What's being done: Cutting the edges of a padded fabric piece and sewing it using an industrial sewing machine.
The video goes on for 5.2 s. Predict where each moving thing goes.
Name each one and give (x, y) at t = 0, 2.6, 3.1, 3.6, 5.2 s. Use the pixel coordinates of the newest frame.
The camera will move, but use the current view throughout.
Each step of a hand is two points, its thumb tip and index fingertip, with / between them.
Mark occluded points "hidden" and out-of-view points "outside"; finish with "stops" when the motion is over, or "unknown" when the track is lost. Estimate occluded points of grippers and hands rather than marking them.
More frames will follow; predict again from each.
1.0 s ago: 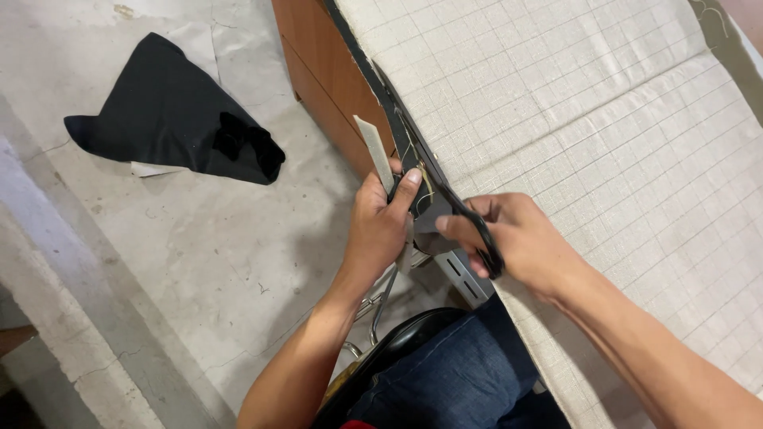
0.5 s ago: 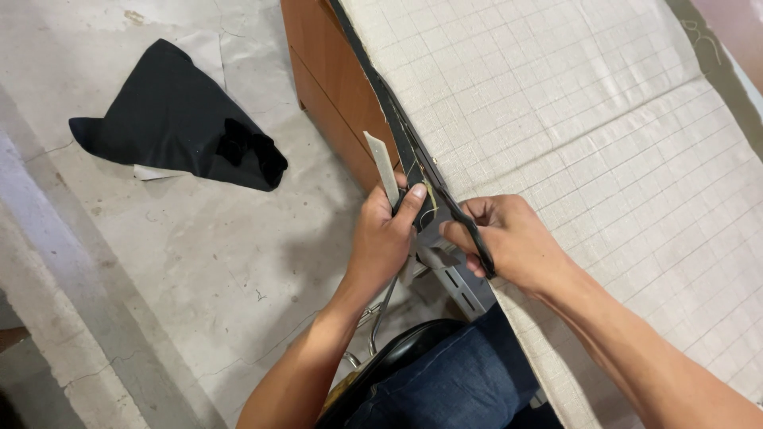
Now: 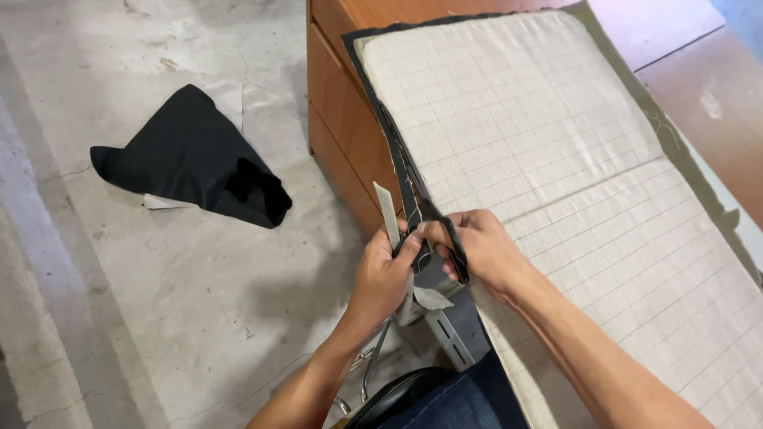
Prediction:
beige checked padded fabric piece: (578, 197) (520, 214) (520, 214) (562, 112) (559, 223)
large black tailor's scissors: (429, 212) outside outside outside hidden
right hand: (428, 227)/(440, 249) outside outside outside unknown

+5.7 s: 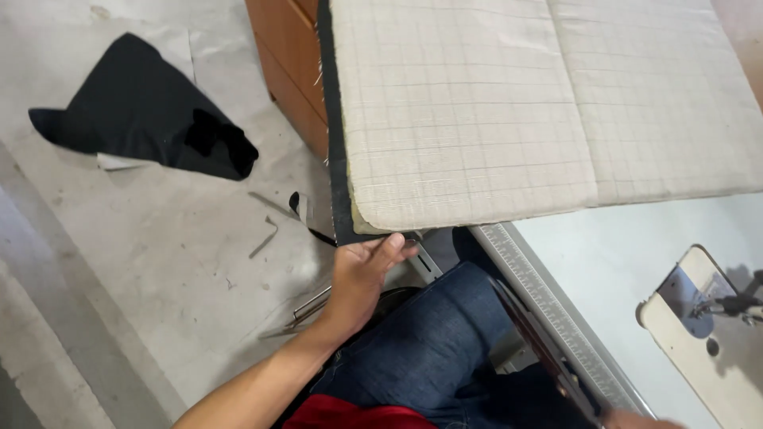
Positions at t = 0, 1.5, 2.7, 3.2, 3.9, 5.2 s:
beige checked padded fabric piece: (536, 107) (512, 110) (511, 109) (510, 102) (515, 103) (512, 91)
large black tailor's scissors: (554, 363) (499, 236) (474, 242) (472, 240) (462, 274) (435, 262)
left hand: (392, 238)/(402, 225) (392, 231)/(406, 247) (369, 229)/(381, 238) (368, 229)/(380, 241) (363, 227)/(370, 231) (368, 233)/(366, 239)
right hand: (642, 419)/(643, 418) (519, 274)/(554, 257) (516, 277)/(537, 265) (533, 269)/(537, 258) (484, 323)/(513, 317) (454, 312)/(484, 307)

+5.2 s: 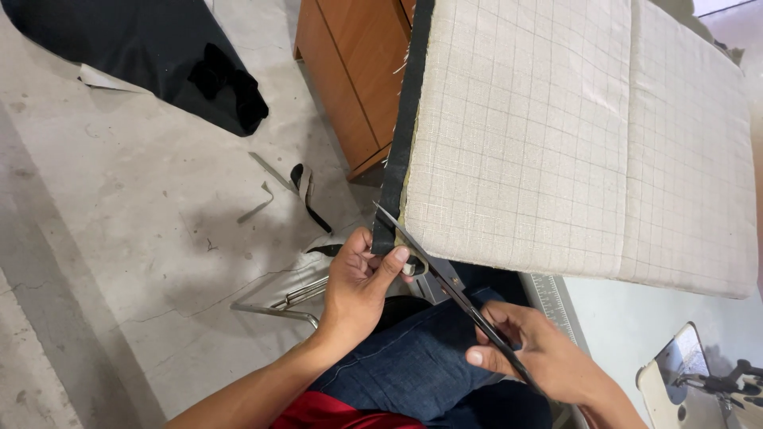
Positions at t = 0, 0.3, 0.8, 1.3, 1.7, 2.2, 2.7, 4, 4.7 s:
beige checked padded fabric piece: (584, 143) (583, 142) (594, 149) (601, 162) (606, 173) (612, 182) (614, 188) (616, 177) (612, 165)
large black tailor's scissors: (455, 294) (456, 302) (436, 320) (436, 327) (433, 329) (425, 332) (424, 323) (433, 298) (430, 257)
left hand: (404, 250)/(396, 253) (403, 251)/(398, 237) (406, 249)/(408, 244) (419, 267)/(418, 268) (426, 274)/(419, 281) (429, 267)/(416, 257) (423, 276)/(412, 267) (412, 297)/(399, 285) (392, 307)/(382, 291)
right hand: (467, 356)/(491, 354) (460, 361)/(486, 365) (431, 378)/(450, 388) (425, 391)/(430, 394) (413, 379)/(423, 392) (399, 379)/(411, 398) (400, 368)/(413, 385) (409, 342)/(414, 363) (409, 303)/(414, 328)

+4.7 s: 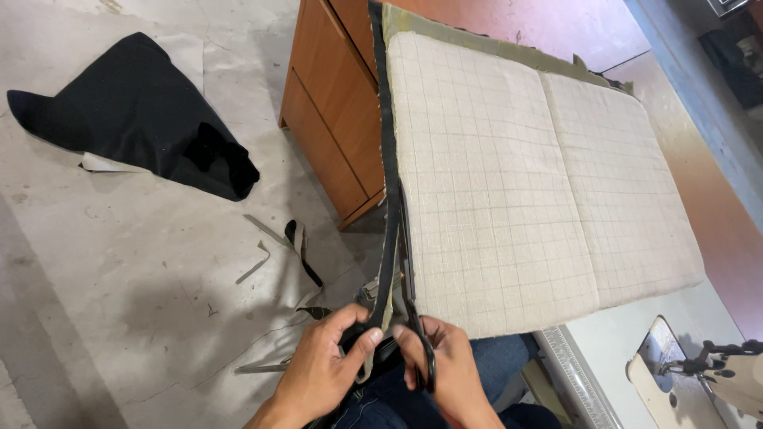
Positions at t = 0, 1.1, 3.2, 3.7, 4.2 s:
beige checked padded fabric piece: (536, 185) (553, 183) (651, 219) (601, 214) (593, 222)
large black tailor's scissors: (408, 284) (401, 247) hidden hidden (481, 354)
left hand: (380, 332)/(369, 321) (357, 347)/(347, 345) (579, 247)/(575, 223) (465, 227)/(452, 242) (471, 239)/(464, 254)
right hand: (395, 327)/(403, 351) (386, 275)/(394, 304) unknown

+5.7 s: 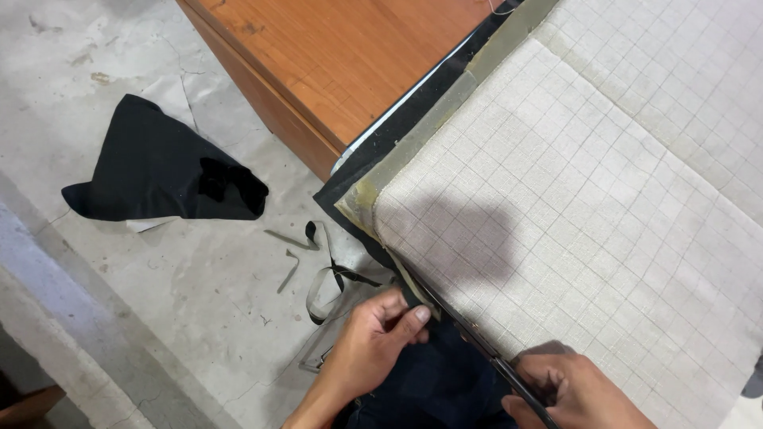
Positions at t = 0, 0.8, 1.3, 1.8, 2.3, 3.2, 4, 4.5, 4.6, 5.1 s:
beige checked padded fabric piece: (584, 191) (569, 201) (552, 198) (531, 188) (516, 179) (514, 201) (539, 210) (521, 210) (518, 211) (509, 214)
large black tailor's scissors: (477, 340) (462, 342) (446, 327) (435, 320) (399, 309) (450, 359) (444, 372) (433, 380) (425, 370) (488, 404)
left hand: (423, 303)/(430, 299) (362, 232)/(368, 246) (355, 236)/(369, 251) (347, 239)/(366, 248) (441, 231)/(474, 170) (350, 301)/(361, 291) (367, 312)/(370, 329) (353, 301)/(361, 292) (353, 299)/(361, 294) (372, 270)/(358, 227)
right hand: (502, 403)/(524, 409) (488, 414)/(505, 419) (466, 403)/(499, 409) (448, 391)/(472, 391) (429, 375)/(441, 366) (486, 428)/(499, 423) outside outside outside outside

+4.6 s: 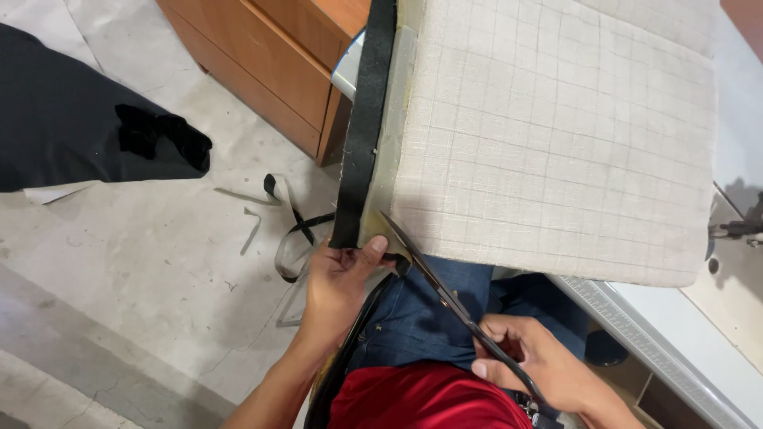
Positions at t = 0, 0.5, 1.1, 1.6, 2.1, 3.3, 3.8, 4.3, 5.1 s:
beige checked padded fabric piece: (554, 131) (552, 131) (556, 133) (528, 120) (539, 124) (547, 136) (551, 137) (542, 136) (527, 75)
large black tailor's scissors: (451, 303) (497, 329) (521, 383) (529, 362) (462, 303) (433, 313) (433, 315) (430, 319) (424, 293)
left hand: (382, 240)/(386, 235) (408, 205)/(378, 164) (389, 163)/(370, 158) (378, 218)/(378, 202) (384, 255)/(383, 242) (392, 252)/(385, 253) (397, 259)/(400, 261) (405, 262)/(410, 259) (578, 152)/(587, 88)
right hand: (474, 370)/(494, 366) (531, 394)/(532, 397) outside outside/(551, 421) (494, 380)/(504, 363) (435, 384)/(453, 383) (442, 396)/(443, 377) (425, 387)/(427, 385) (412, 361)/(431, 371)

